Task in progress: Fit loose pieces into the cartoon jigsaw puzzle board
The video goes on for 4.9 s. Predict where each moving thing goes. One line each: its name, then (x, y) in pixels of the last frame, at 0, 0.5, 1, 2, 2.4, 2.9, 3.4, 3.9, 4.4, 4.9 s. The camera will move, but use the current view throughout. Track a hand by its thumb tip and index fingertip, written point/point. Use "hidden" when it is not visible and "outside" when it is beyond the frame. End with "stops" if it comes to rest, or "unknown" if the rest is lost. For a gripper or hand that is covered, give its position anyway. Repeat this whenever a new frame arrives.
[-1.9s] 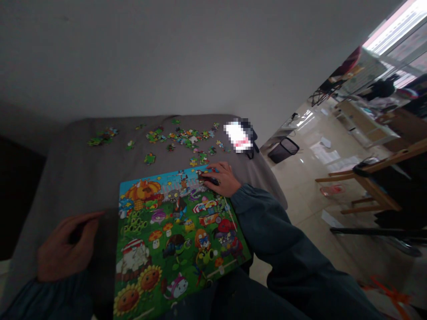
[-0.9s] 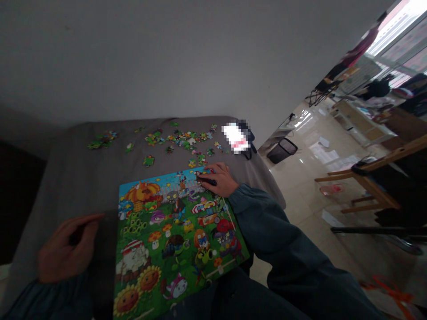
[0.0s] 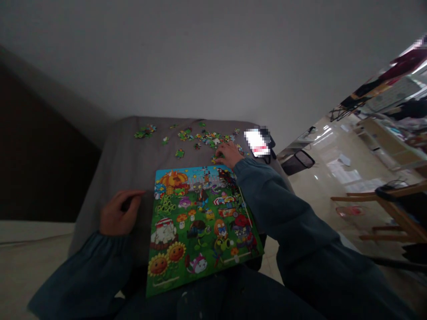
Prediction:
yellow-green jigsaw piece: (216, 161) (215, 158) (211, 184) (204, 204) (206, 209) (207, 210) (207, 211) (207, 217) stops
right hand: (215, 161)/(216, 158) (216, 160)/(213, 154) (212, 186)/(209, 182) (208, 210)/(202, 207) (207, 213)/(203, 207) (209, 215)/(205, 210) (208, 218)/(204, 209) (206, 227)/(199, 218) (205, 225)/(199, 218) (205, 222)/(199, 214)

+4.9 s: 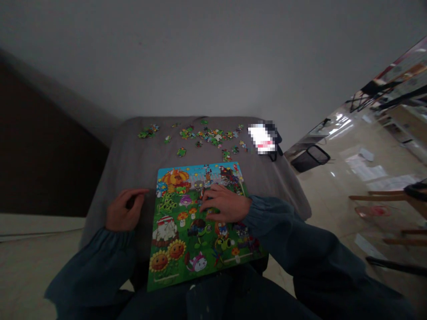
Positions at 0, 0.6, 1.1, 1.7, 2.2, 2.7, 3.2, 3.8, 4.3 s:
green jigsaw piece: (181, 152) (181, 152) (184, 154) (167, 191) (191, 186) (213, 220) (226, 254) (221, 254) (222, 255)
dark multicolored jigsaw piece: hidden hidden hidden (163, 192) (147, 190) (155, 190) (155, 191) (155, 191) (159, 198)
left hand: (142, 194)/(147, 191) (141, 196)/(149, 195) (142, 196)/(149, 195) (168, 198)/(168, 192) (146, 189)/(147, 186) (154, 191)/(151, 185) (156, 189)/(152, 184) (156, 192)/(152, 184) (158, 200)/(160, 191)
right hand: (206, 220)/(200, 212) (180, 155)/(175, 147) (177, 156)/(178, 150) (162, 197)/(168, 197) (189, 187)/(188, 194) (210, 226)/(210, 221) (229, 257)/(224, 252) (229, 262)/(223, 251) (226, 258)/(223, 250)

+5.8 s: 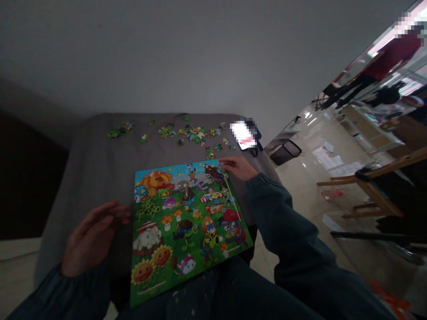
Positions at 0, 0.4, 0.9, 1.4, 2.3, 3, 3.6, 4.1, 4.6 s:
dark multicolored jigsaw piece: (221, 164) (219, 167) (220, 165) (224, 168) (219, 172) (214, 173) stops
left hand: (119, 215)/(115, 205) (120, 214)/(119, 205) (122, 212)/(119, 204) (124, 214)/(120, 205) (125, 216)/(121, 205) stops
right hand: (220, 167)/(217, 164) (219, 170)/(216, 168) (222, 167)/(217, 162) (223, 169)/(224, 168) (219, 172)/(216, 170) (217, 179)/(214, 171) (215, 188)/(213, 171) (208, 145)/(206, 137) unknown

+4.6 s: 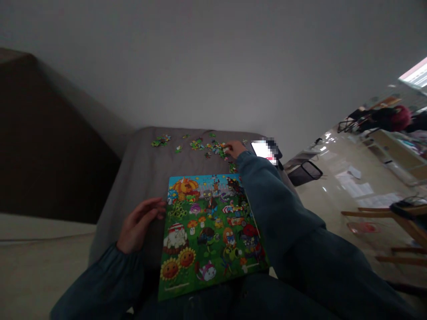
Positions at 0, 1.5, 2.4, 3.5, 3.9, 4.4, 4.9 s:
light green jigsaw piece: (179, 148) (179, 148) (179, 148) (179, 148) (179, 148) (179, 153) (176, 176)
left hand: (160, 209)/(160, 201) (160, 210)/(163, 201) (160, 210)/(163, 202) (166, 194)/(164, 183) (183, 148)/(180, 143) (184, 154)/(182, 150) (185, 179)/(182, 172)

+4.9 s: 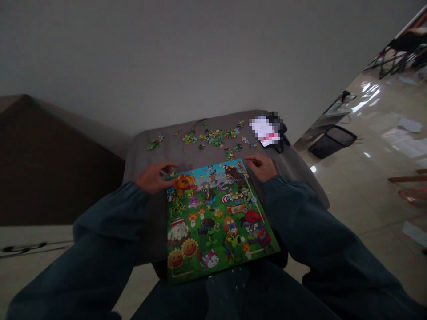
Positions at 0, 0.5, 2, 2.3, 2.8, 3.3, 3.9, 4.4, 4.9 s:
light green jigsaw piece: (170, 175) (198, 222) hidden hidden hidden hidden hidden hidden hidden
left hand: (180, 175)/(178, 169) (195, 231)/(199, 212) (187, 218)/(189, 204) (184, 219)/(187, 206) (181, 218)/(186, 205) (177, 216)/(180, 206) stops
right hand: (247, 161)/(243, 161) (246, 164)/(242, 163) (262, 142)/(263, 130) (257, 140)/(259, 129) (252, 143)/(247, 136) (230, 155)/(228, 149) (232, 154)/(232, 152) (230, 158)/(230, 155) (229, 159)/(229, 156)

